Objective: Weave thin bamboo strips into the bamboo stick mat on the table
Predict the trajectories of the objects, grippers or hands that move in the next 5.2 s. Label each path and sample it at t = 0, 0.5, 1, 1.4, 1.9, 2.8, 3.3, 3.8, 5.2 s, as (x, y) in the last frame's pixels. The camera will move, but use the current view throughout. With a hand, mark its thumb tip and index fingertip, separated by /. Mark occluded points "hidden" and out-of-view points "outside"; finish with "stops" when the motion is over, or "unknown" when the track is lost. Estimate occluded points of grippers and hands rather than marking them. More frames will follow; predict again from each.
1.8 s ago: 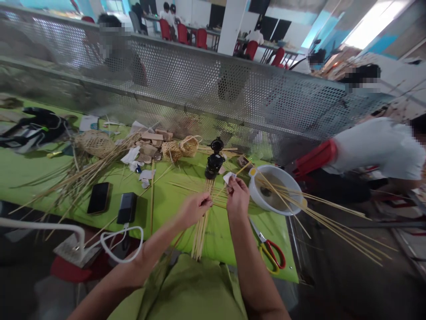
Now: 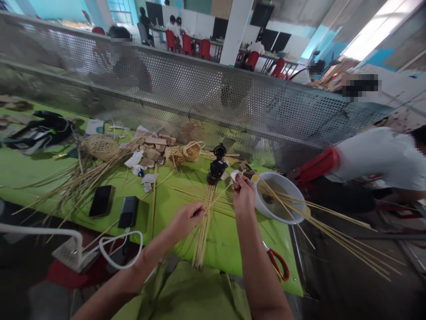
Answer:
thin bamboo strip: (214, 201) (197, 197) (204, 190) (208, 191) (212, 190) (210, 188) (218, 192) (217, 197) (202, 186)
crumpled white tissue: (236, 176) (227, 182) (209, 186) (213, 180) (213, 183) (231, 188) (232, 215) hidden hidden
left hand: (206, 211)/(200, 219) (199, 198)/(198, 202) (203, 191)/(202, 195) (209, 189)/(206, 195) (209, 189)/(207, 197) (209, 191)/(205, 198) (218, 197)/(214, 202) (217, 197)/(212, 202) (204, 187)/(202, 192)
right hand: (234, 175)/(237, 179) (232, 178)/(233, 183) (211, 186)/(212, 185) (216, 181)/(217, 182) (218, 180)/(219, 182) (233, 189)/(232, 191) (228, 198)/(223, 197) (218, 192)/(220, 199) (233, 213)/(237, 226)

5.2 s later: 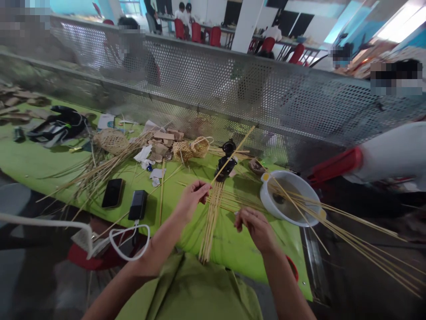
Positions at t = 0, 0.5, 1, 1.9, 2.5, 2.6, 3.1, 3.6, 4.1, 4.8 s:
thin bamboo strip: (211, 184) (220, 188) (225, 195) (227, 200) (228, 202) (229, 201) (230, 201) (233, 198) (249, 185) (228, 201)
crumpled white tissue: hidden (241, 215) (240, 199) (230, 203) (227, 202) (228, 200) (230, 197) (243, 186) (239, 189) (228, 195)
left hand: (213, 185)/(210, 190) (221, 194)/(223, 190) (227, 199)/(225, 200) (226, 202)/(220, 202) (228, 207)/(219, 209) (229, 206)/(219, 209) (228, 206)/(220, 210) (227, 209)/(218, 213) stops
right hand: (242, 213)/(246, 227) (242, 216)/(244, 208) (245, 197)/(243, 197) (235, 198)/(235, 200) (225, 204)/(226, 203) (227, 202)/(228, 204) (231, 198)/(231, 200) (241, 190)/(242, 193) (235, 194)/(235, 196) (226, 199)/(225, 203)

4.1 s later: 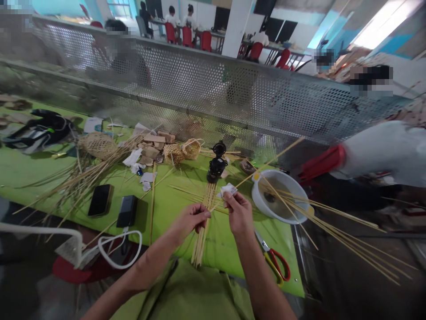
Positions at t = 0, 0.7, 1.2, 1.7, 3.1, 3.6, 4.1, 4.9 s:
thin bamboo strip: (237, 187) (217, 204) (217, 200) (223, 199) (212, 203) (207, 208) (212, 207) (211, 211)
crumpled white tissue: (228, 190) (216, 199) (211, 202) (226, 190) (219, 196) (208, 204) (223, 194) (231, 191)
right hand: (224, 196)/(224, 198) (214, 202)/(215, 205) (214, 203)/(215, 206) (225, 194)/(226, 196) (216, 198)/(217, 203) (212, 202)/(213, 203) (223, 196)/(224, 197) (227, 192)/(227, 192)

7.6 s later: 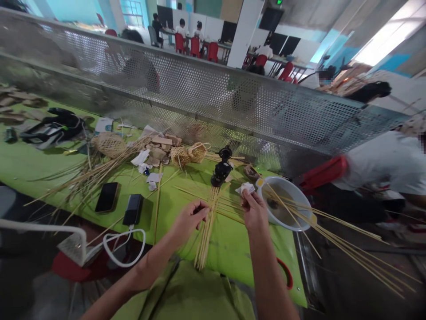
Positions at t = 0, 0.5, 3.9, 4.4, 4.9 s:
thin bamboo strip: (210, 208) (204, 206) (241, 242) stops
crumpled white tissue: (246, 188) (185, 200) stops
scissors with red and yellow handles: (284, 270) (284, 270) hidden (245, 219) (244, 223)
left hand: (211, 210)/(209, 213) (209, 206)/(206, 209) (238, 202)/(228, 203) stops

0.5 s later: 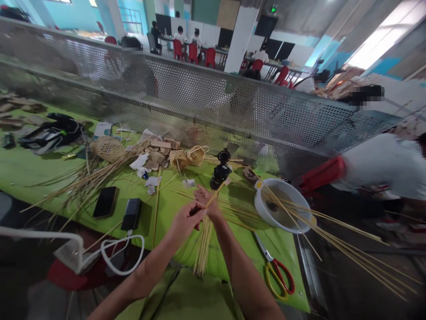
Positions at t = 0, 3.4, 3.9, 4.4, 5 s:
thin bamboo strip: (204, 210) (241, 247) (240, 241) stops
scissors with red and yellow handles: (273, 263) hidden (243, 225) (243, 229) (242, 230)
left hand: (209, 210)/(206, 213) (237, 206)/(227, 207) stops

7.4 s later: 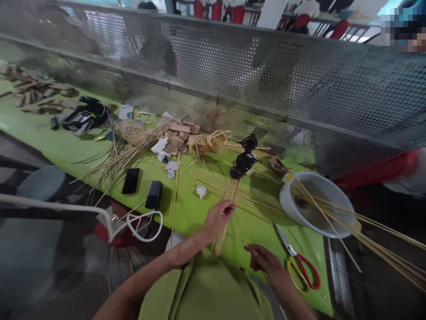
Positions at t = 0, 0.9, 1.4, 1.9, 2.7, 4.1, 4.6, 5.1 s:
thin bamboo strip: (252, 253) (275, 280) (262, 268) (243, 244) (246, 238) (265, 241) (241, 218) (236, 216)
crumpled white tissue: (201, 191) (179, 176) (167, 168) stops
right hand: (253, 250)/(246, 250) (266, 243)/(262, 246) (250, 229)/(247, 232) (232, 216)/(230, 216) (232, 217)/(233, 219) (241, 226)/(239, 228) (239, 220)/(236, 213) (233, 220)/(230, 218)

